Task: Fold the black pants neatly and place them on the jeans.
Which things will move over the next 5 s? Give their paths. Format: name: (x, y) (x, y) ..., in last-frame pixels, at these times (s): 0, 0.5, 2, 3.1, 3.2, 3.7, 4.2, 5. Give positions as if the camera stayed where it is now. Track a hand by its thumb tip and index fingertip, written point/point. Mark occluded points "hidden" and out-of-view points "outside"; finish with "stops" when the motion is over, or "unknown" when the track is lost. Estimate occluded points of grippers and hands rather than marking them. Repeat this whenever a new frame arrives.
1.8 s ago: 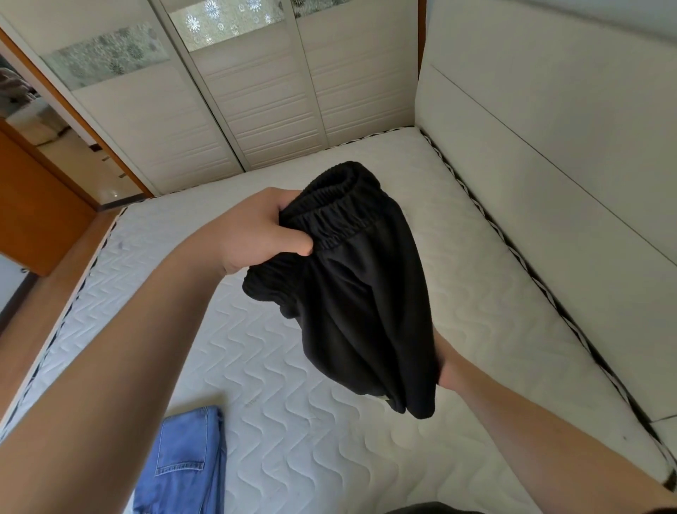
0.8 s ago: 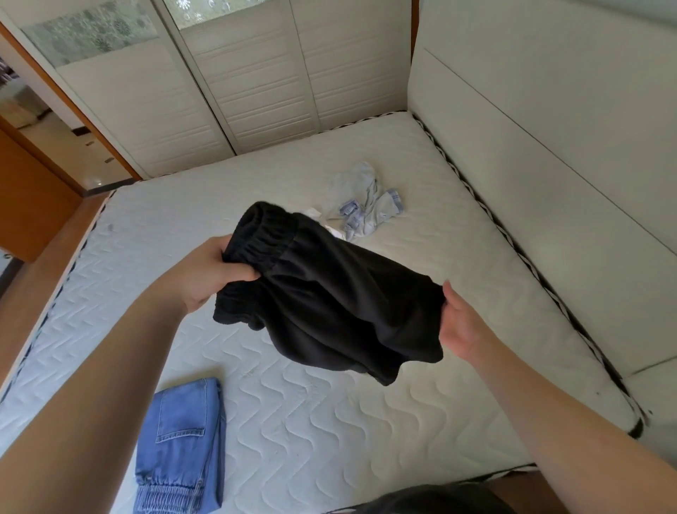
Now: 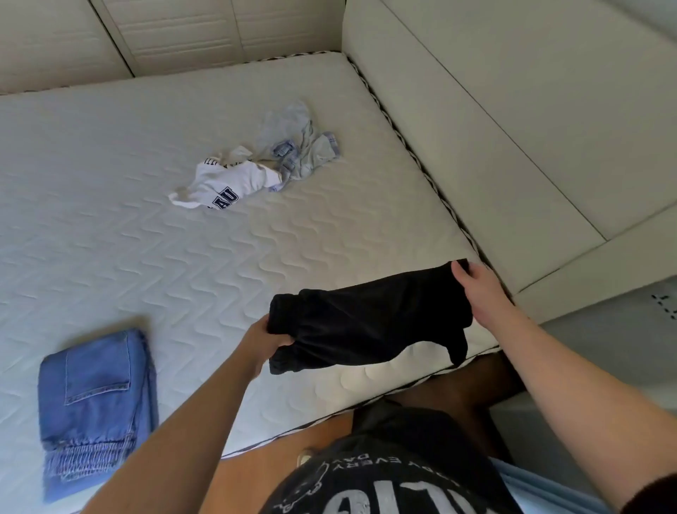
black shorts: (370, 320) (362, 309) (258, 328) (278, 330) stops
left hand: (294, 343)/(293, 318) (303, 334)/(293, 324) (229, 336)/(233, 332) (263, 291)/(260, 298) (264, 284)/(260, 294) (270, 278)/(269, 278) (264, 276)/(261, 280) (267, 275)/(267, 275)
right hand: (451, 262)/(444, 266) (419, 253)/(417, 263) (314, 283)/(307, 283) (323, 279)/(325, 285) (324, 271)/(324, 276) (322, 276)/(321, 278) (315, 290)/(316, 289) (315, 268)/(320, 271)

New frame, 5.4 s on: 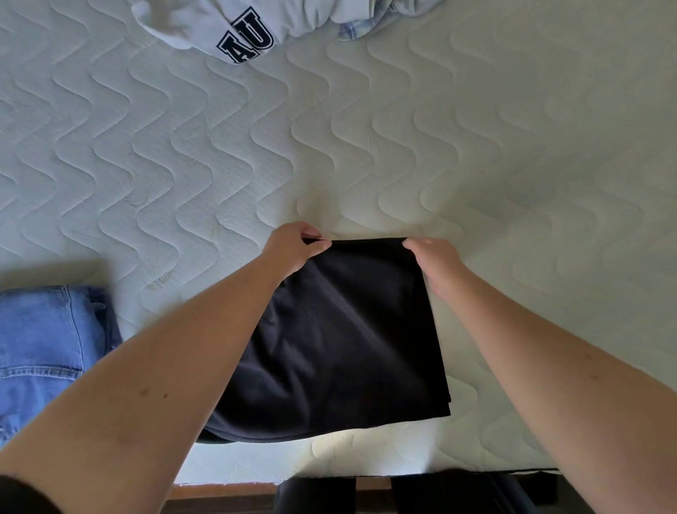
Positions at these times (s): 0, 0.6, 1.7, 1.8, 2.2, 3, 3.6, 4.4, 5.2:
black shorts: (312, 344) (310, 342) (308, 340) (309, 339) (306, 347) (291, 361) stops
left hand: (325, 239)/(320, 235) (313, 256)/(309, 247) (314, 251)/(296, 243) (311, 245)/(298, 244) (310, 263)/(306, 251) (330, 383)/(328, 345) (287, 339)/(266, 306) (188, 329)/(196, 315) (332, 367)/(331, 331)
right hand: (403, 244)/(401, 249) (401, 254)/(416, 241) (398, 250)/(407, 233) (401, 244)/(412, 231) (417, 259)/(409, 249) (432, 353)/(414, 318) (337, 328)/(342, 293) (291, 344)/(293, 308) (376, 353)/(384, 318)

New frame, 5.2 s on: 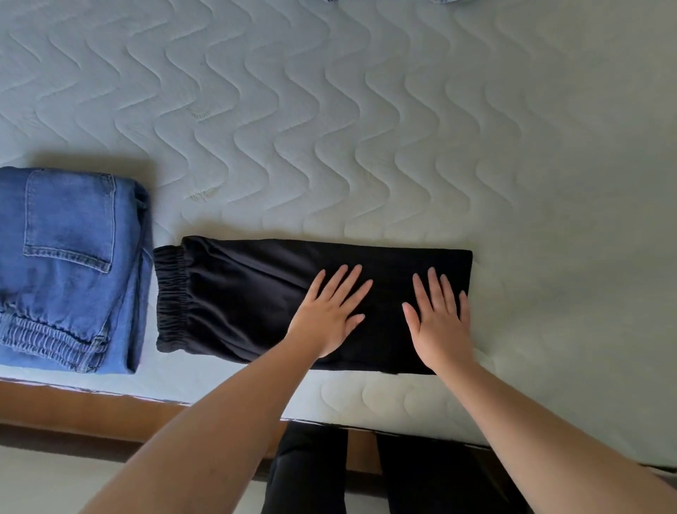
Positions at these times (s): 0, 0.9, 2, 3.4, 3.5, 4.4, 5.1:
black shorts: (312, 303) (401, 302) (356, 303) (321, 303) (320, 304) (356, 278) (357, 273)
left hand: (361, 311)/(365, 277) (448, 328)/(458, 293) (339, 288)/(342, 252) (278, 260)/(269, 254) (276, 261)/(270, 247) (287, 329)/(307, 300) (320, 263)/(279, 255)
right hand: (409, 304)/(420, 275) (543, 296)/(545, 297) (422, 304)/(421, 264) (367, 250)/(395, 246) (364, 258)/(373, 253) (418, 363)/(405, 325) (398, 294)/(410, 263)

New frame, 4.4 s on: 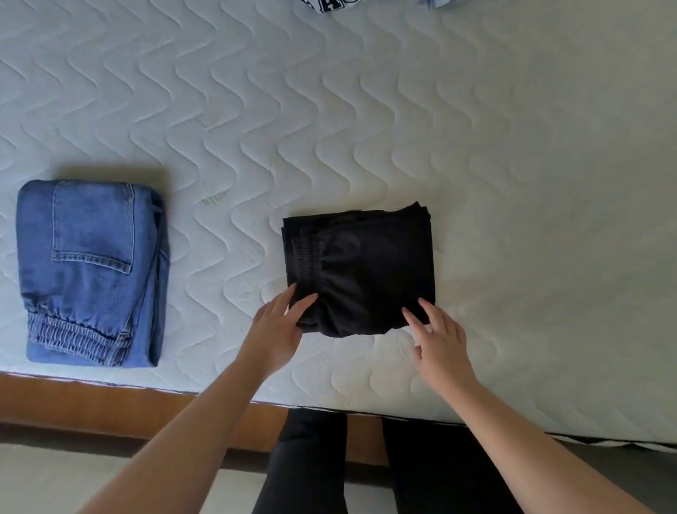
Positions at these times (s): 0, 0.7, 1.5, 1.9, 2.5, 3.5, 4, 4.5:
black shorts: (360, 271) (361, 266) (357, 277) (351, 404) outside outside outside outside
left hand: (296, 321)/(314, 293) (324, 258)/(285, 252) (312, 267)/(292, 242) (225, 371)/(206, 300) outside outside outside outside
right hand: (421, 349)/(407, 314) (399, 284)/(410, 255) (427, 263)/(439, 243) (487, 389)/(512, 339) outside outside outside outside

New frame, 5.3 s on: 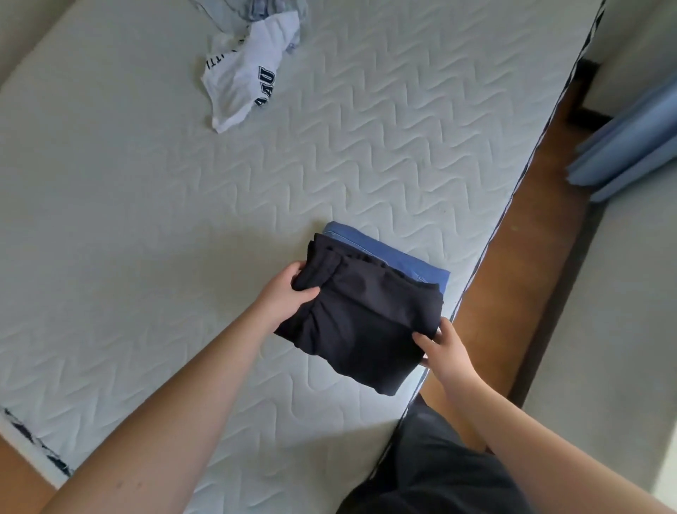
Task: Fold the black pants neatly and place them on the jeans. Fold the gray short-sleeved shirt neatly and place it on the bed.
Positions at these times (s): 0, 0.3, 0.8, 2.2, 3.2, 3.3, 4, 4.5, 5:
black shorts: (363, 313) (369, 299) (365, 292) (361, 288) (361, 288) (361, 288) (361, 288) (361, 288) hidden
left hand: (318, 289)/(312, 265) (331, 280)/(327, 258) (344, 267)/(324, 248) (337, 284)/(340, 259) (311, 421)/(303, 389) (312, 471)/(300, 429) outside outside outside
right hand: (415, 334)/(418, 318) (412, 321)/(418, 311) (411, 289)/(424, 287) (387, 298)/(413, 272) (367, 427)/(370, 380) (366, 466)/(374, 414) outside outside outside

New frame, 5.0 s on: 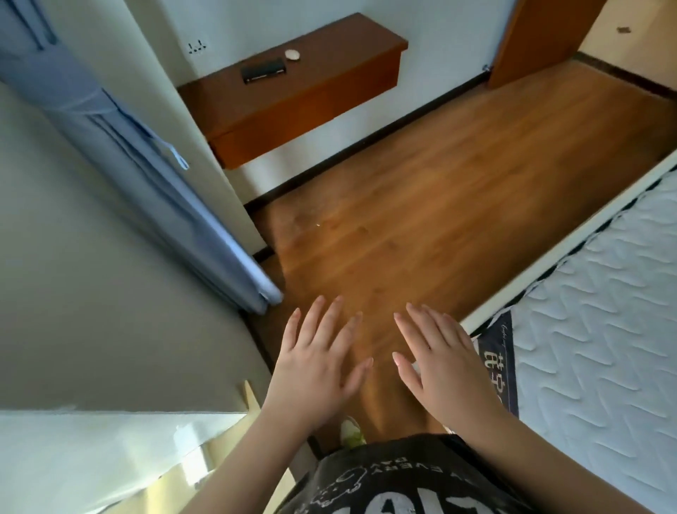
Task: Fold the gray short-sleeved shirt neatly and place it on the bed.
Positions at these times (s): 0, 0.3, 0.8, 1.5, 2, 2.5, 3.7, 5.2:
left hand: (367, 360)/(355, 320) (323, 287)/(311, 263) (341, 96)/(332, 93) outside outside outside outside outside
right hand: (398, 351)/(402, 318) (342, 286)/(349, 265) (361, 121)/(368, 119) outside outside outside outside outside

